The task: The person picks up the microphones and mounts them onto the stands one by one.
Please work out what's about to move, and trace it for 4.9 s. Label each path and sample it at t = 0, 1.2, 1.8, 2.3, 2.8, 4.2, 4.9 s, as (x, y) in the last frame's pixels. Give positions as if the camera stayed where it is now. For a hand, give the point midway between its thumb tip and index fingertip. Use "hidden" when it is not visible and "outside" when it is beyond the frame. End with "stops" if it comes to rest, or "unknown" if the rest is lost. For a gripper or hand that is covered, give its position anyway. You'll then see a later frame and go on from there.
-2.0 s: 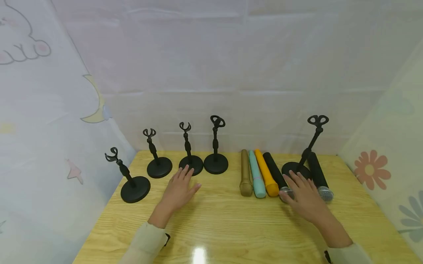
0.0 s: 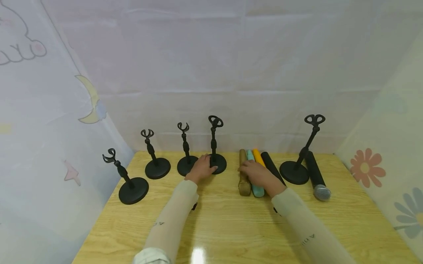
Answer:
gold microphone: (243, 174) (242, 172) (245, 165) (247, 161) (246, 158) (245, 156) (249, 162)
black microphone stand: (213, 147) (215, 152) (216, 156) (217, 161) (218, 164) (226, 189) (228, 196)
left hand: (218, 162) (220, 165) (221, 168) (223, 173) (224, 176) (231, 203) (233, 210)
right hand: (247, 173) (245, 173) (247, 168) (250, 163) (250, 159) (248, 152) (242, 156)

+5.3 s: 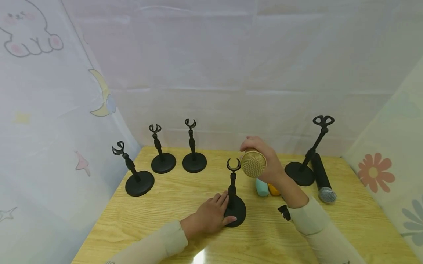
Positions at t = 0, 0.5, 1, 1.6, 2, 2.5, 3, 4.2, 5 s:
gold microphone: (253, 163) (249, 165) (244, 165) (242, 167) (244, 164) (243, 168) (242, 171) (242, 175) (242, 177)
right hand: (245, 154) (239, 158) (236, 160) (235, 162) (231, 164) stops

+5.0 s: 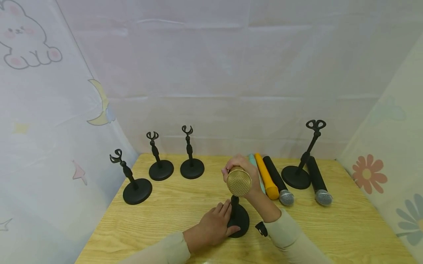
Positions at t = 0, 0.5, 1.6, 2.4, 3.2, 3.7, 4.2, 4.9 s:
right hand: (229, 168) (229, 169) (228, 171) (242, 177) (245, 197) (243, 209) (240, 217) (240, 222)

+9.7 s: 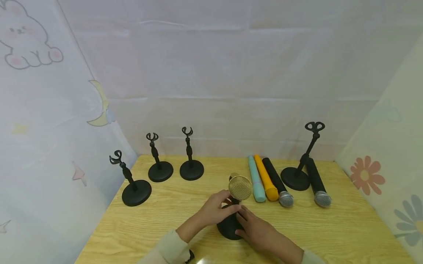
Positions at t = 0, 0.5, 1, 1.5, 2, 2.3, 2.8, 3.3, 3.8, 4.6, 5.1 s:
gold microphone: (239, 186) (239, 186) (240, 186) (238, 185) (238, 185) (238, 185) (238, 185) (234, 178) (225, 164) (217, 146) (216, 138)
black microphone stand: (234, 205) (234, 205) (234, 206) (234, 206) (234, 207) (234, 207) (234, 207) (231, 202) (225, 188) (218, 170) (217, 164)
left hand: (246, 202) (246, 203) (245, 206) (241, 206) (235, 217) (234, 223) (234, 223) (231, 217) (224, 204) (219, 187) (219, 180)
right hand: (240, 224) (240, 226) (240, 225) (240, 225) (240, 225) (239, 224) (241, 225) (237, 218) (231, 205) (225, 187) (223, 179)

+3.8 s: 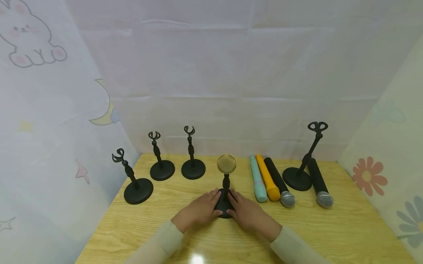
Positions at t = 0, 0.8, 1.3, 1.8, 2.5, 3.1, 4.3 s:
gold microphone: (227, 164) (219, 145) (218, 138) stops
black microphone stand: (226, 188) (220, 170) (219, 164) stops
left hand: (226, 204) (221, 186) (220, 179) (221, 176) (220, 175) (201, 175) (195, 167)
right hand: (232, 204) (226, 186) (225, 178) (225, 175) (226, 174) (250, 169) (257, 178)

